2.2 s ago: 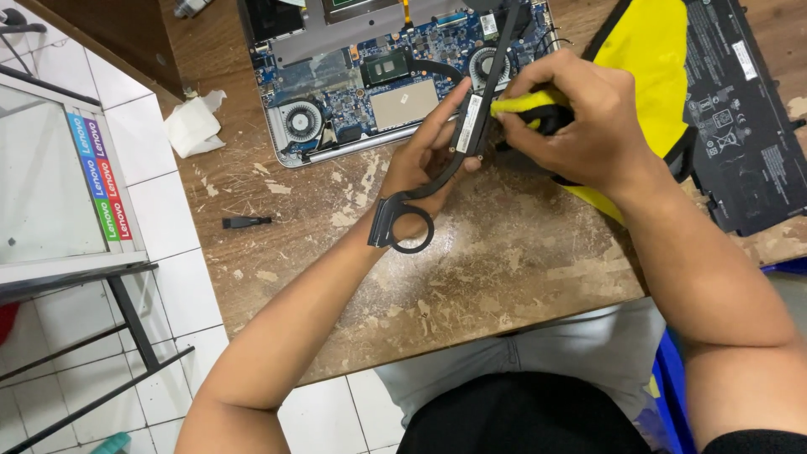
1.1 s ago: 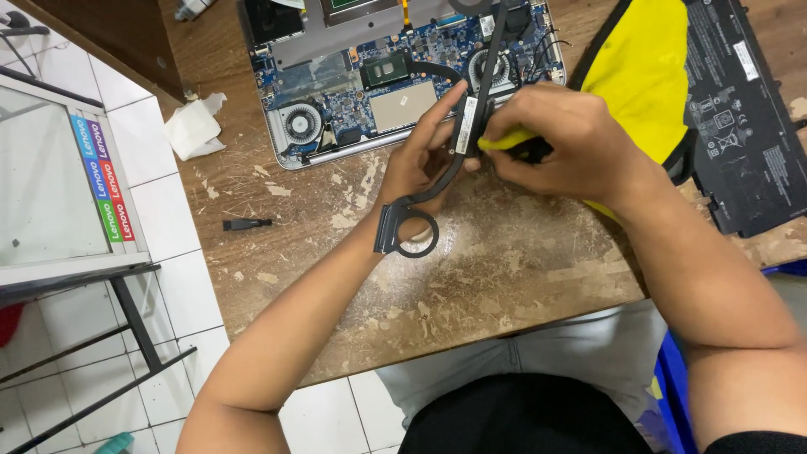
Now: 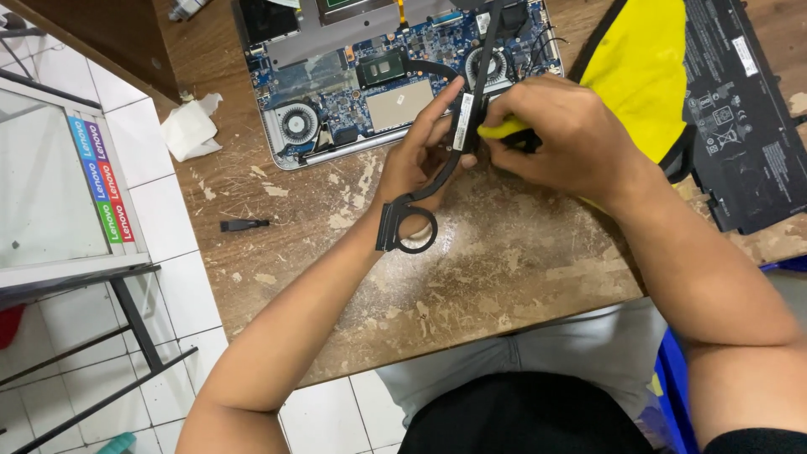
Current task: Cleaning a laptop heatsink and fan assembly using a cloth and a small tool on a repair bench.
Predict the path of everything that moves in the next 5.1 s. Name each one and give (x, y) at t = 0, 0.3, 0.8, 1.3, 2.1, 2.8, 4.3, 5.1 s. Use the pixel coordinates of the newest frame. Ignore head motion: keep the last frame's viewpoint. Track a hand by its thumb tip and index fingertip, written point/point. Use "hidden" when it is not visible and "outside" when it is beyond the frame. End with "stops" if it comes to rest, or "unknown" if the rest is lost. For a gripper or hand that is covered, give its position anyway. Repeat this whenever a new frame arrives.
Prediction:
right hand: (487, 144)/(492, 132) (500, 116)/(509, 110) (490, 108)/(504, 104) (483, 130)/(494, 127) (479, 155)/(484, 151) (495, 117)/(498, 118) (489, 126)/(498, 125) (489, 134)/(497, 133)

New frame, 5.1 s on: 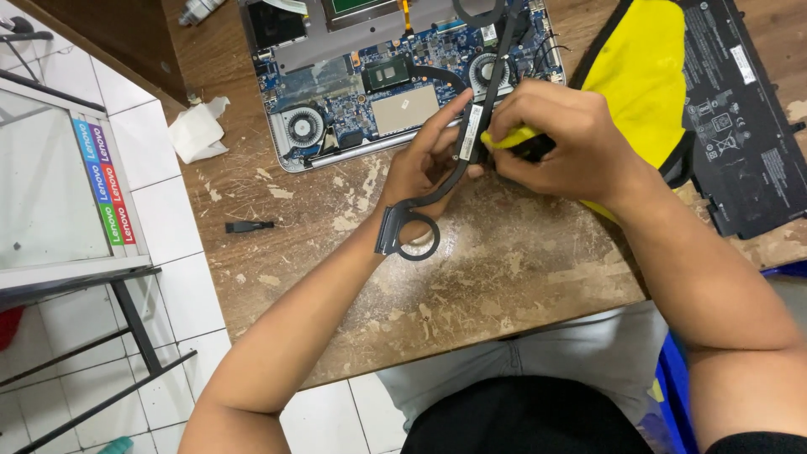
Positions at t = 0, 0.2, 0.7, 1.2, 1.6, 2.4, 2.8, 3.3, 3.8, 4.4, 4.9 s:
black laptop heatsink assembly: (472, 132) (473, 134) (475, 135) (477, 134) (476, 134) (479, 139) stops
left hand: (485, 170)/(466, 93) (485, 170)/(464, 93) (487, 172)/(467, 95) (488, 173)/(475, 99) (485, 169)/(471, 96) (480, 172)/(477, 99) (492, 180)/(485, 106) (494, 185)/(488, 109) (496, 188)/(491, 112) (489, 176)/(485, 106) (479, 176)/(486, 111)
right hand: (492, 138)/(501, 137) (499, 121)/(508, 121) (493, 125)/(502, 126) (485, 141)/(494, 142) (481, 156)/(488, 153) (480, 168)/(483, 164) (492, 134)/(499, 134) (497, 122)/(502, 124) (493, 127)/(502, 125) (478, 172)/(481, 167) (473, 194)/(474, 192)

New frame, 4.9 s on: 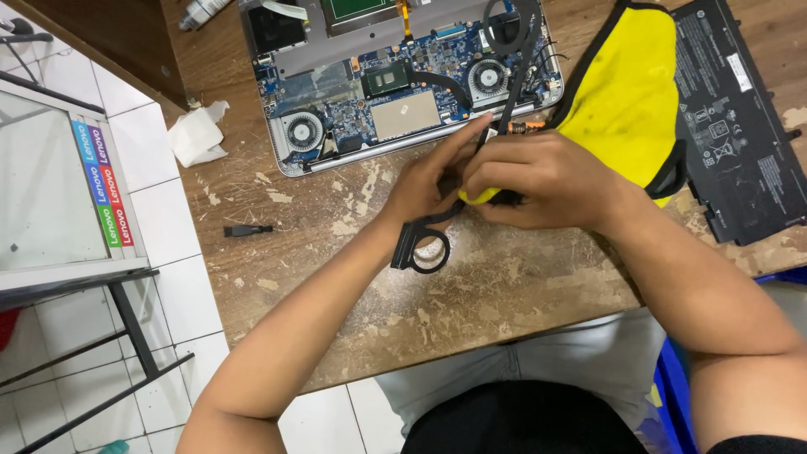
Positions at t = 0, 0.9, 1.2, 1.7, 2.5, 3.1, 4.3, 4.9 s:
left hand: (478, 180)/(484, 116) (480, 179)/(485, 112) (489, 186)/(482, 110) (479, 180)/(479, 114) (491, 193)/(484, 119) stops
right hand: (472, 199)/(472, 197) (479, 184)/(479, 180) (489, 158)/(496, 154) (476, 187)/(478, 183) (494, 163)/(496, 156) (488, 183)/(493, 169) (497, 142)/(503, 140) (492, 147)/(499, 143)

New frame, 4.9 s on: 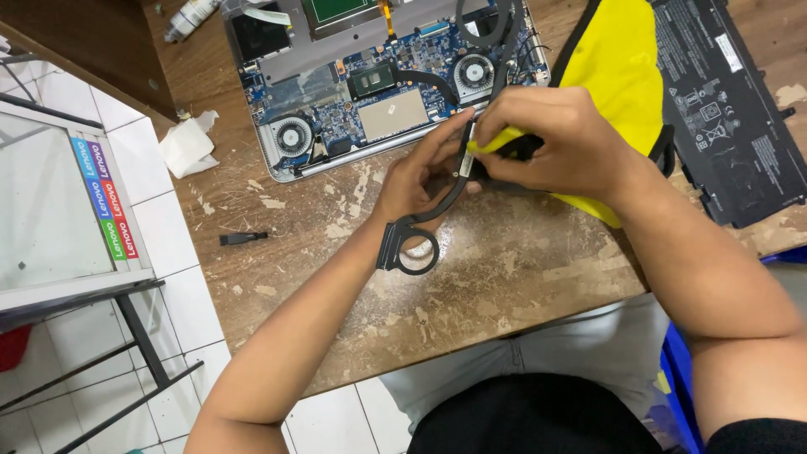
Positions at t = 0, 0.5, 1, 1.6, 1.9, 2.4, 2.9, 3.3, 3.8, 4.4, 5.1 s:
black laptop heatsink assembly: (469, 149) (465, 142) (461, 139) (459, 139) (459, 139) (461, 140) (463, 141) (462, 141) stops
yellow cloth with black trim: (612, 91) (632, 90) (620, 88) (613, 87) (623, 88) (622, 88) (635, 90) (615, 87) (617, 88) (612, 88) (608, 89)
left hand: (481, 187)/(467, 112) (479, 180)/(459, 105) (475, 175)/(455, 101) (473, 175)/(454, 102) (473, 175)/(454, 101) (474, 176)/(456, 103) (474, 177)/(456, 102) (476, 178)/(456, 103) (475, 177)/(456, 102) (473, 171)/(452, 97) (473, 169)/(451, 96)
right hand: (480, 142)/(486, 139) (490, 105)/(503, 105) (486, 126)/(497, 123) (483, 144)/(491, 139) (486, 120)/(498, 120) (487, 126)/(496, 125) (494, 113)/(504, 112) (484, 130)/(495, 127) (485, 135)/(494, 131) (481, 148)/(485, 144) (480, 155)/(483, 154)

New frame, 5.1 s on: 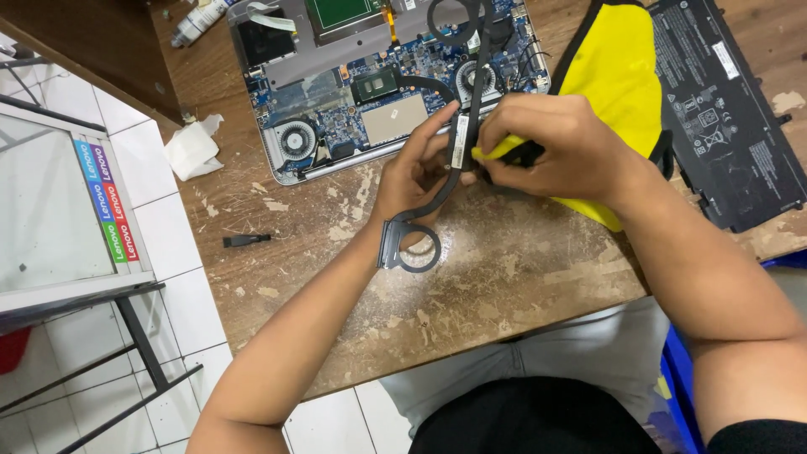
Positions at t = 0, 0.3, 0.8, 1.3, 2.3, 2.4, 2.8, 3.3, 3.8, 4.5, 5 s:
right hand: (483, 159)/(485, 158) (483, 164)/(483, 162) (481, 163)/(484, 160) (485, 157)/(487, 153) (487, 152)/(494, 147) (489, 144)/(496, 139) (484, 160)/(491, 154) (478, 154)/(489, 149) (478, 150)/(485, 145) (488, 168)/(490, 165) (486, 143)/(499, 139)

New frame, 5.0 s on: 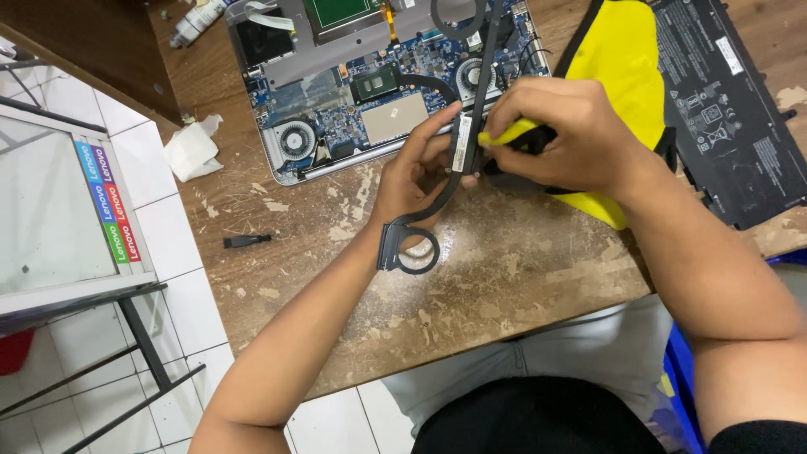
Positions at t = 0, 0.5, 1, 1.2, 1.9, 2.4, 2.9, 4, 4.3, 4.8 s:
right hand: (486, 142)/(499, 137) (486, 143)/(498, 138) (490, 129)/(501, 128) (488, 133)/(499, 131) (492, 134)/(500, 128) (487, 133)/(499, 129) (479, 163)/(487, 158) (482, 168)/(484, 167) (485, 152)/(487, 151) (487, 140)/(498, 138)

